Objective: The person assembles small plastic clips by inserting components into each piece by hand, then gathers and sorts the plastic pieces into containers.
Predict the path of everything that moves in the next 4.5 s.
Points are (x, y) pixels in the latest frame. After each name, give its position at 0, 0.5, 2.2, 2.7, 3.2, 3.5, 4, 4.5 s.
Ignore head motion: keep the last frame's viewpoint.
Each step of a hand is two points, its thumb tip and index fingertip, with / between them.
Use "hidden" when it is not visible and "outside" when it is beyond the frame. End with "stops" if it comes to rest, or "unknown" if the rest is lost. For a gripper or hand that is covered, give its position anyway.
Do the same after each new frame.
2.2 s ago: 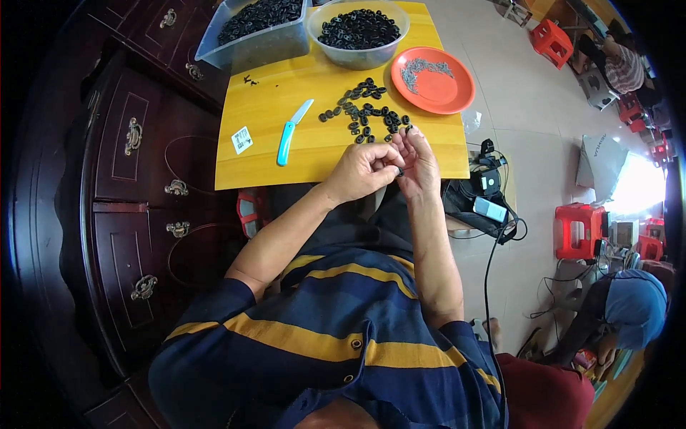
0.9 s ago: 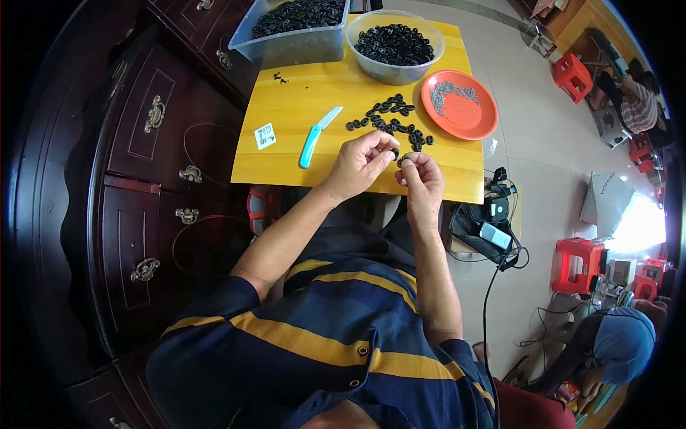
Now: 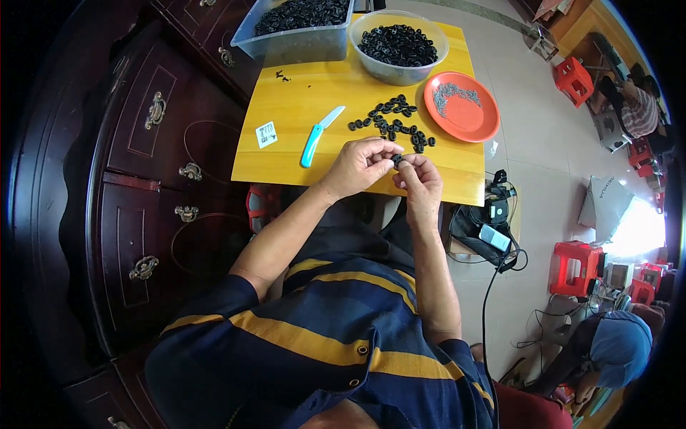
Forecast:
black oval plastic clip shell: (397, 159) (401, 159) (397, 162) (370, 164) hidden hidden hidden hidden
left hand: (389, 162)/(399, 152) (398, 169)/(408, 147) (398, 167)/(402, 156) (367, 162)/(371, 159) (354, 107)/(357, 99) (376, 153)/(378, 150) (408, 133)/(409, 128) (441, 109)/(438, 109)
right hand: (404, 162)/(403, 159) (408, 160)/(403, 160) (406, 161)/(402, 165) (406, 166)/(401, 172) (421, 161)/(423, 159) (413, 161)/(417, 157) (413, 166)/(420, 168) (418, 167)/(423, 165)

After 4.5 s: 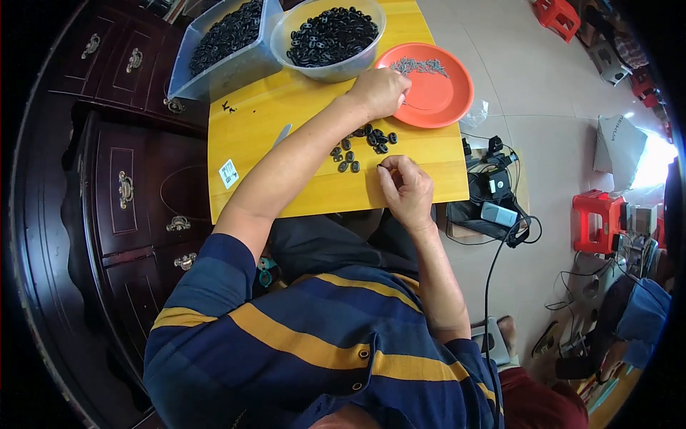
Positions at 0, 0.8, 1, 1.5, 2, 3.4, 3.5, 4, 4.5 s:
small black plastic clip insert: (381, 165) (380, 166) (383, 163) (389, 160) (381, 170) (407, 167) (407, 167) (399, 171) (387, 175)
black oval plastic clip shell: hidden hidden hidden hidden hidden (386, 144) (387, 144) (391, 161) (376, 164)
left hand: (400, 92)/(398, 93) (406, 99)/(403, 96) (403, 97)/(401, 93) (365, 148)/(368, 146) (366, 158)/(369, 147) (382, 147)/(384, 141) (384, 147)/(384, 143) (387, 163)/(391, 150) (375, 173)/(381, 156)
right hand: (384, 170)/(389, 167) (381, 173)/(386, 170) (383, 171)/(386, 164) (393, 159)/(393, 153) (388, 164)/(387, 157) (414, 162)/(415, 155) (414, 162)/(416, 155) (409, 163)/(409, 157) (399, 167)/(399, 161)

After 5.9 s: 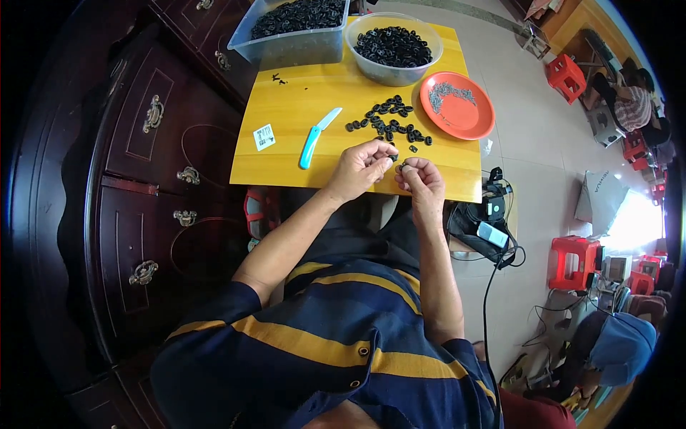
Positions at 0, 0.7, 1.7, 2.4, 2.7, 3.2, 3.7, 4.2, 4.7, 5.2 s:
left hand: (390, 161)/(395, 153) (395, 170)/(400, 159) (401, 174)/(405, 158) (396, 170)/(406, 157) (396, 168)/(404, 157) (398, 167)/(403, 158) (397, 165)/(403, 155) (388, 169)/(392, 167) (313, 43)/(316, 33) (372, 154)/(372, 152)
right hand: (407, 167)/(406, 162) (405, 170)/(405, 164) (412, 164)/(404, 165) (409, 164)/(404, 167) (408, 163)/(403, 166) (409, 161)/(402, 165) (408, 161)/(400, 165) (412, 163)/(409, 164) (413, 156)/(417, 151) (421, 155)/(423, 153)

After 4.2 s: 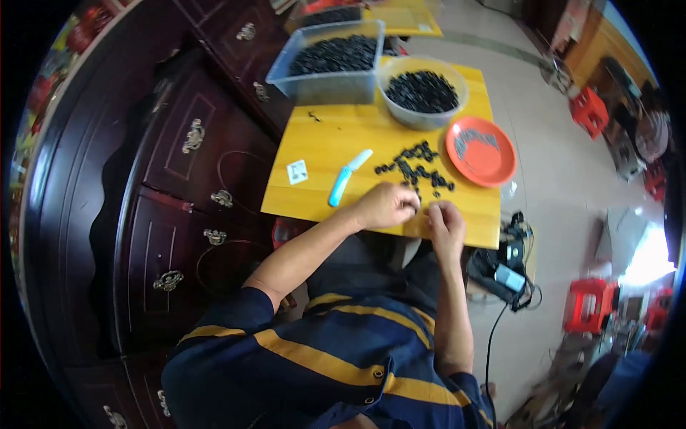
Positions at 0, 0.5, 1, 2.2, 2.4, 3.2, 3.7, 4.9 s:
left hand: (409, 211)/(412, 210) (343, 86)/(345, 76) (394, 196)/(395, 194) (462, 160)/(460, 157) (462, 162)/(460, 160) (468, 149)/(465, 149) (438, 201)/(445, 189) (407, 195)/(409, 187)
right hand: (432, 206)/(429, 207) (434, 198)/(438, 193) (441, 197)/(443, 196) (444, 201)/(447, 196) (440, 203)/(444, 197) (446, 196)/(447, 196) (442, 203)/(437, 207) (434, 193)/(432, 197)

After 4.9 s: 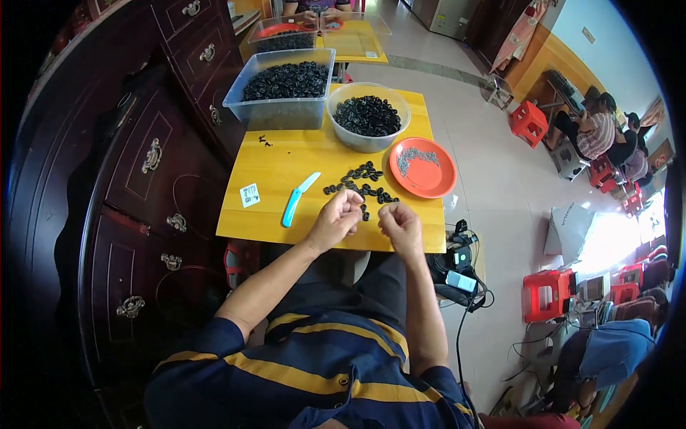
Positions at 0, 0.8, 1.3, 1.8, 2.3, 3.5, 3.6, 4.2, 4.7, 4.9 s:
small black plastic clip insert: hidden hidden (387, 219) (383, 222) (374, 223) (371, 225) (371, 225) (370, 226) (382, 220) (398, 219)
left hand: (359, 213)/(360, 206) (344, 232)/(344, 225) (353, 228)/(351, 219) (362, 222)/(361, 213) stops
right hand: (383, 210)/(382, 214) (436, 181)/(436, 184) (388, 218)/(390, 213) (388, 223)/(387, 217) (380, 223)/(375, 223) (374, 225)/(373, 223) (374, 226)/(373, 224) (373, 226)/(372, 224) (385, 222)/(383, 220) (400, 220)/(399, 214)

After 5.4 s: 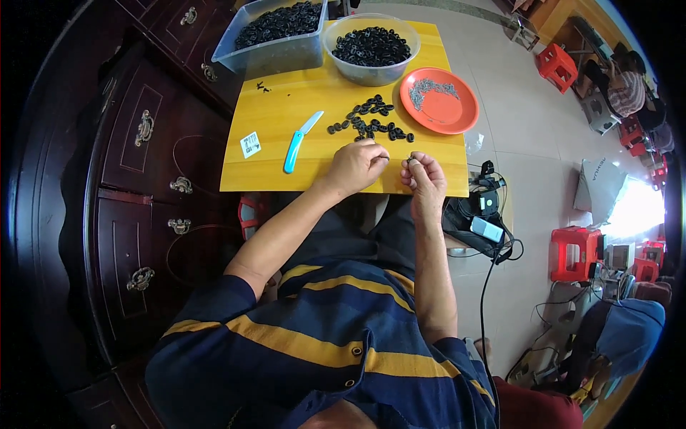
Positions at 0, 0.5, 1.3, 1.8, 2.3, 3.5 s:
small black plastic clip insert: (412, 159) (408, 150) (407, 144) (389, 161) stops
black oval plastic clip shell: hidden hidden (387, 175) (374, 154) (379, 157) (385, 161)
left hand: (384, 161)/(384, 158) (402, 196)/(407, 188) (382, 178)/(391, 163) (372, 160)/(376, 149) (373, 161)/(380, 150) (378, 162)/(391, 156)
right hand: (414, 159)/(414, 155) (411, 155)/(410, 151) (413, 147)/(409, 143) (394, 161)/(392, 156) (390, 164)/(387, 157) (391, 164)/(384, 163)

